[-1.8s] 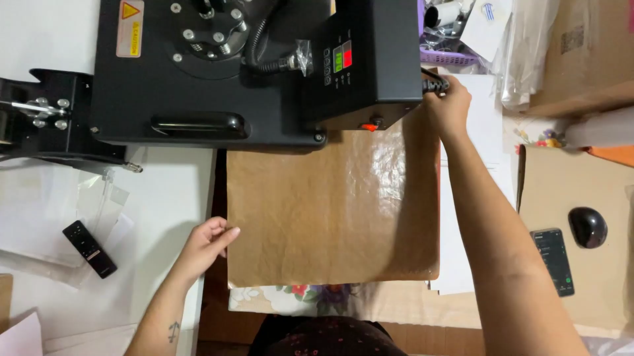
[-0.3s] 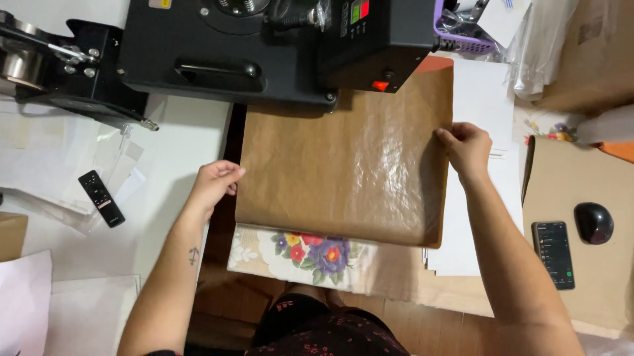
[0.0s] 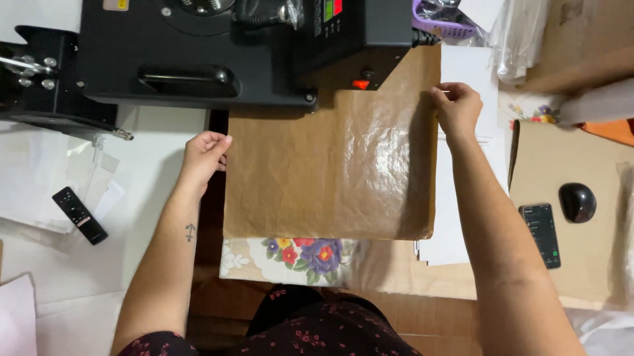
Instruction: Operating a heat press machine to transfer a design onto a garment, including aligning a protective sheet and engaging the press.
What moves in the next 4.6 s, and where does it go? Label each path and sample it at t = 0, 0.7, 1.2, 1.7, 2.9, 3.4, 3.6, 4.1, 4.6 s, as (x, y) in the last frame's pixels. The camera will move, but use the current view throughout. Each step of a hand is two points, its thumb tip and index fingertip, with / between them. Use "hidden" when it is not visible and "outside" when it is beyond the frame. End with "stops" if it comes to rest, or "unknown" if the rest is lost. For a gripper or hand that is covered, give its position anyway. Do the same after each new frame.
black heat press platen with red-grip lever: (203, 22) (203, 22) (215, 0) (219, 17) (328, 123) (340, 123) (337, 123) (335, 129) (330, 128)
left hand: (230, 138)/(229, 141) (227, 201)/(222, 195) (195, 225)/(194, 219) (90, 197)/(87, 193) (235, 119)/(197, 64) (231, 125)/(209, 71) (228, 127)/(212, 74) (231, 131)/(215, 79) (233, 118)/(221, 84)
right hand: (435, 89)/(443, 88) (432, 181)/(442, 167) (134, 94)/(147, 66) (159, 109)/(172, 99) unknown

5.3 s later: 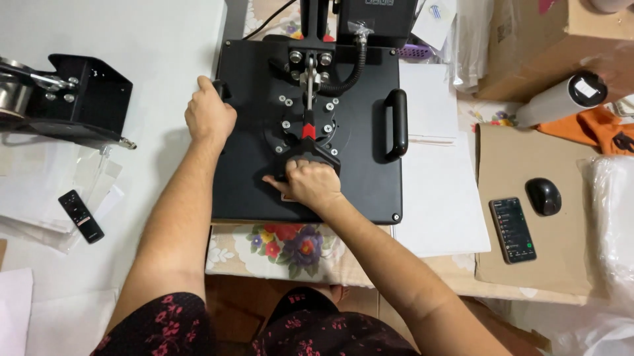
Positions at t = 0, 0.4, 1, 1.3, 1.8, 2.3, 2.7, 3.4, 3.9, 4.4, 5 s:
left hand: (218, 107)/(208, 90) (219, 108)/(210, 97) (221, 110)/(208, 98) (221, 106)/(211, 97) (222, 106)/(211, 100) (222, 107)/(212, 103) (224, 106)/(213, 102) (223, 104)/(214, 100) (221, 102)/(213, 84) (223, 104)/(218, 86) (223, 105)/(209, 84)
right hand: (270, 179)/(296, 173) (267, 185)/(297, 179) (376, 107)/(392, 95) (384, 99)/(401, 98) (388, 95)/(403, 97) (389, 96)/(404, 97) (389, 96)/(403, 97) (388, 99)/(404, 96) (384, 95)/(403, 90) (389, 95)/(403, 90) (390, 94)/(404, 91)

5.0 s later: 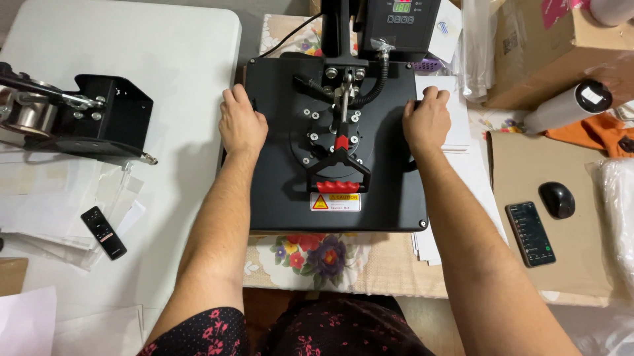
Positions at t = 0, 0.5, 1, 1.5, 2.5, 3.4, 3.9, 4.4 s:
left hand: (254, 115)/(242, 96) (255, 117)/(242, 111) stops

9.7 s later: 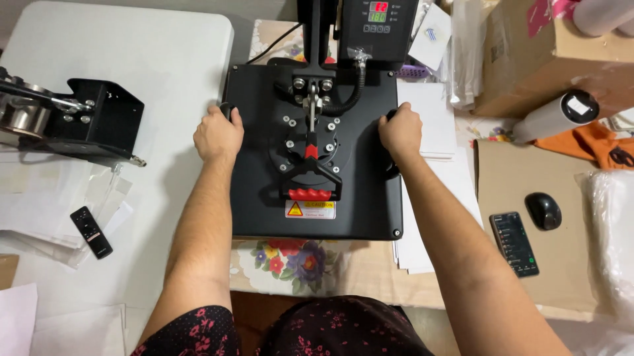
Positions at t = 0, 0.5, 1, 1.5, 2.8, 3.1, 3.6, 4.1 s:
black heat press platen with red-grip lever: (311, 148) (311, 143) (314, 143) (315, 135) (312, 140) stops
right hand: (385, 117)/(399, 115) (381, 114)/(394, 108) stops

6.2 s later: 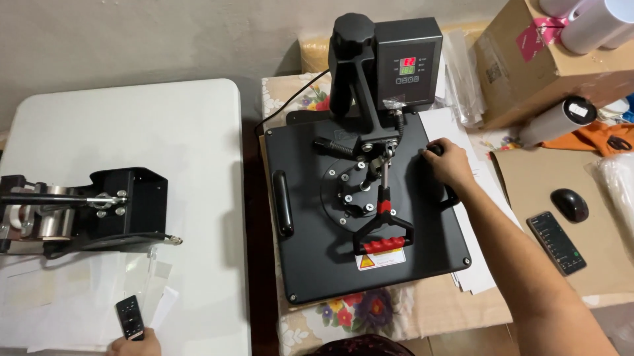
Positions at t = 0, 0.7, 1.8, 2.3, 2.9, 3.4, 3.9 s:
black remote control: (133, 323) (114, 294) (72, 349) (103, 345) (134, 342) (156, 338) (156, 338)
left hand: (145, 328)/(124, 348) (112, 293)/(122, 295) (67, 341)/(81, 335) unknown

